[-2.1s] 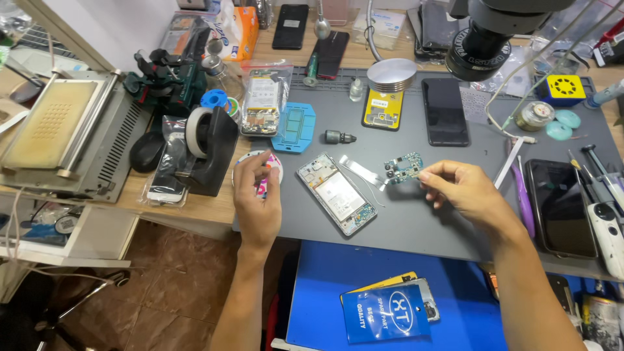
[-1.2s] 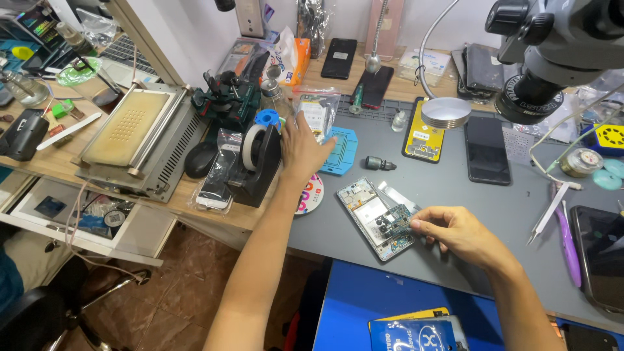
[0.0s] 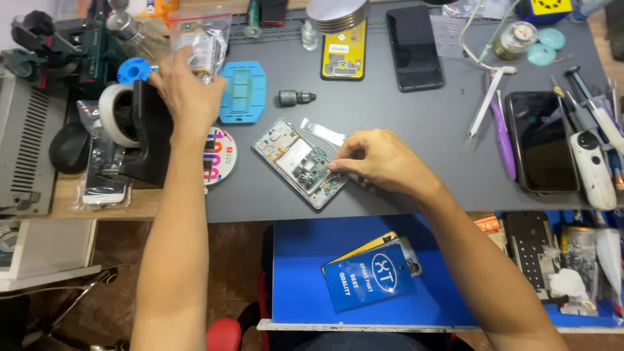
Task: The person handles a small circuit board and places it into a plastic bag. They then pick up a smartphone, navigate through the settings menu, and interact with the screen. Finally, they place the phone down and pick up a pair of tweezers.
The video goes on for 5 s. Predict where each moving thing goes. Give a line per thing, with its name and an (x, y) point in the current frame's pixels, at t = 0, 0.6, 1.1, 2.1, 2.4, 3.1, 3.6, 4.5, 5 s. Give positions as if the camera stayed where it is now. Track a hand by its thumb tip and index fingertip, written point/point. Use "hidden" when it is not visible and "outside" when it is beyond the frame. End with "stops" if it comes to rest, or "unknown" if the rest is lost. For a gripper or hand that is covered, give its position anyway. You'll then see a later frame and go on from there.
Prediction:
blue XT spare part sleeve: (369, 277) (357, 282) (356, 278) (408, 180) (413, 166) (428, 148) (431, 144) (425, 139) (422, 141)
light blue phone back cover: (409, 257) hidden hidden (411, 224) (410, 210) (413, 183) (420, 180) (416, 179) (415, 178)
yellow-backed phone screen: (369, 246) (336, 261) (341, 253) (373, 201) (373, 182) (383, 171) (397, 167) stops
left hand: (214, 79)/(190, 49) (221, 104)/(206, 83) (265, 130)/(258, 109) (380, 192)/(389, 172) (385, 182)/(389, 173) (394, 177)/(398, 160) (294, 155)/(297, 136) (255, 146)/(258, 130) (259, 146)/(265, 132)
right hand: (327, 167)/(336, 171) (383, 295)/(356, 251) (381, 289)/(374, 246) (418, 193)/(406, 170) (419, 180)/(415, 167) (434, 158)/(435, 148) (439, 158)/(438, 138) (433, 152)/(449, 137) (431, 153)/(447, 132)

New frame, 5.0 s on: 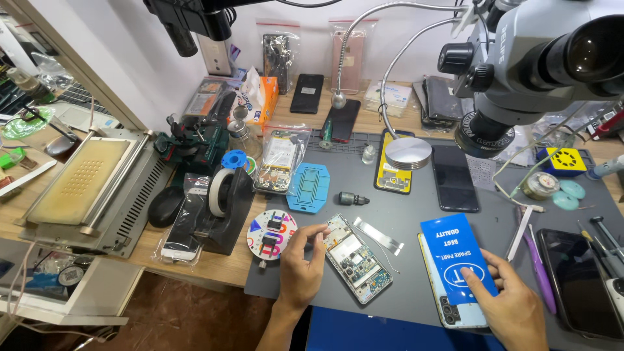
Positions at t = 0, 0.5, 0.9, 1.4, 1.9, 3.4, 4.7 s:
blue XT spare part sleeve: (458, 258) (450, 258) (462, 257) (455, 253) (490, 266) hidden outside
light blue phone back cover: (450, 292) (445, 292) (449, 282) (449, 282) (449, 282) (449, 282) (448, 274)
left hand: (319, 237)/(326, 227) (315, 238)/(321, 228) (321, 240)/(327, 231) (322, 243)/(329, 234) (321, 240)/(329, 231) (316, 239)/(320, 229) (340, 233)/(343, 203)
right hand: (466, 271)/(480, 254) (462, 266)/(478, 251) (475, 256)/(496, 246) (494, 268)/(491, 251) (518, 275)/(515, 260) (552, 123)/(548, 141) (441, 300)/(483, 276)

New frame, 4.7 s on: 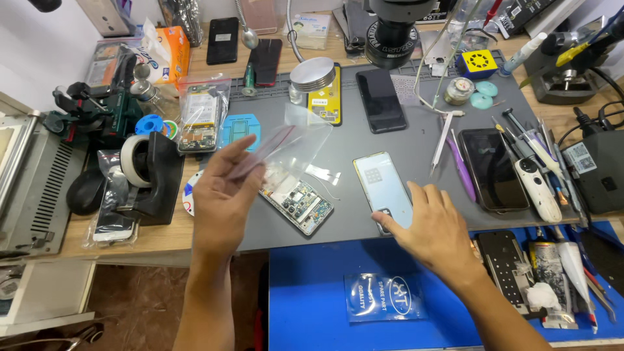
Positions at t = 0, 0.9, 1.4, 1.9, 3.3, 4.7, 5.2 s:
light blue phone back cover: (384, 193) (394, 181) (396, 202) (358, 200) (342, 251) (358, 255) (353, 267)
yellow-backed phone screen: hidden (379, 188) (379, 188) (379, 188) (386, 189) (399, 211) (379, 223)
clear zip bag with red seal: (285, 151) (317, 206) (345, 260) (341, 235) (344, 245) (364, 252) (365, 254)
left hand: (259, 171)/(256, 140) (286, 202)/(293, 212) (341, 237)/(331, 226) (325, 201)/(329, 193) (335, 235)/(330, 234) (354, 232)/(359, 222) (346, 224)/(364, 216)
right hand: (376, 215)/(412, 186) (418, 187)/(408, 174) (435, 170)/(405, 170) (364, 175)/(353, 135) (383, 221)/(417, 183) (447, 200)/(416, 188) (383, 209)/(368, 188)

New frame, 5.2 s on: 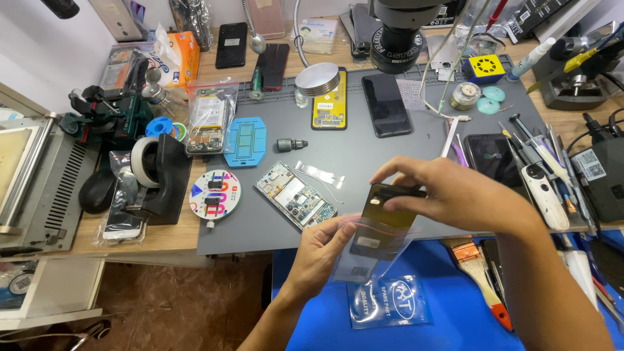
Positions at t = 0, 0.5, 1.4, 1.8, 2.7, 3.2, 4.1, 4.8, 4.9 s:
small green circuit board: (305, 204) (305, 204) (305, 204) (305, 204) (305, 204) (305, 204) (297, 204) (303, 166) (307, 142)
light blue phone back cover: (359, 267) (351, 275) (350, 281) (350, 283) hidden hidden hidden hidden hidden
yellow-backed phone screen: (384, 222) (366, 233) (366, 248) (366, 247) (372, 252) (375, 249) (403, 205) (386, 200) (386, 200)
clear zip bag with red seal: (371, 253) (362, 251) (362, 260) (362, 262) (370, 248) (373, 245) (398, 193) (383, 190) (383, 190)
left hand: (352, 224)/(370, 216) (348, 225)/(343, 189) (352, 232)/(354, 218) (344, 232)/(346, 230) (346, 234)/(344, 215) (342, 243)/(347, 241) (312, 215)/(291, 191) (304, 186)/(280, 148) (308, 161)/(290, 119)
right hand: (388, 209)/(374, 188) (376, 200)/(372, 201) (379, 220)/(375, 223) (380, 219)/(377, 220) (393, 241)/(385, 236) (409, 239)/(402, 240) (404, 187)/(401, 168) (361, 161)/(357, 146) (339, 156)/(338, 122)

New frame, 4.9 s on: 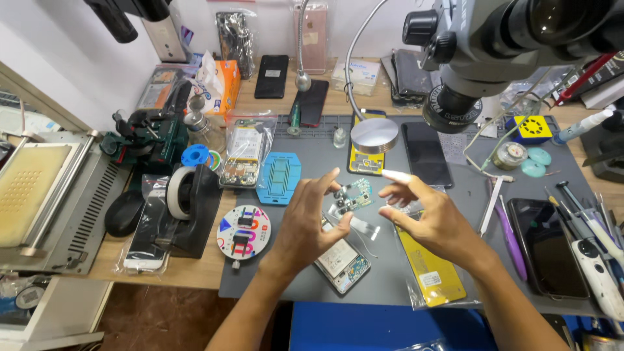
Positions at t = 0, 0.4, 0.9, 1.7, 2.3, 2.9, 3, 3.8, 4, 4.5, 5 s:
small green circuit board: (353, 196) (362, 171) (366, 175) (362, 178) (362, 181) stops
left hand: (348, 212)/(336, 170) (356, 182)/(353, 150) (352, 187)/(346, 156) (349, 192)/(344, 163) (350, 197)/(343, 165) (351, 197)/(343, 163) (352, 197)/(343, 163) (352, 198)/(343, 166) stops
right hand: (383, 213)/(384, 177) (378, 185)/(380, 165) (384, 186)/(390, 163) (383, 193)/(384, 170) (381, 197)/(387, 171) (381, 197)/(386, 170) (382, 197)/(385, 169) (383, 198)/(385, 191) stops

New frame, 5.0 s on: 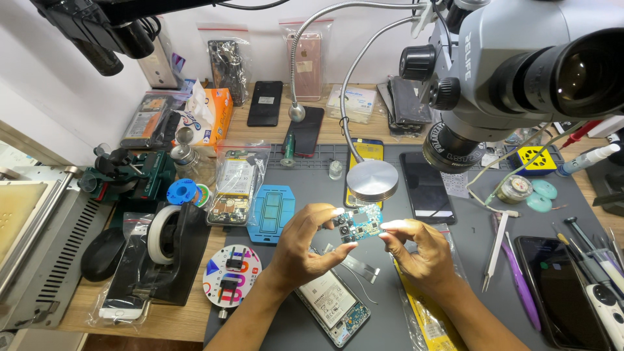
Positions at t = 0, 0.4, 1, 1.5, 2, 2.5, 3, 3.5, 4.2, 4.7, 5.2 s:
left hand: (354, 244)/(339, 212) (355, 245)/(338, 213) (356, 246)/(337, 218) (354, 248)/(336, 218) (353, 246)/(338, 216) (353, 245)/(338, 215) (358, 247)/(344, 228) (356, 241)/(354, 209) (344, 232)/(336, 202) (348, 240)/(335, 209) (350, 240)/(340, 209)
right hand: (385, 238)/(388, 230) (385, 237)/(388, 229) (385, 241)/(388, 230) (383, 240)/(386, 230) (385, 240)/(389, 221) (383, 239)/(385, 225) (396, 219)/(394, 223) (393, 217)/(388, 223) (379, 236)/(386, 204) (381, 237)/(385, 216) (388, 236)/(392, 214)

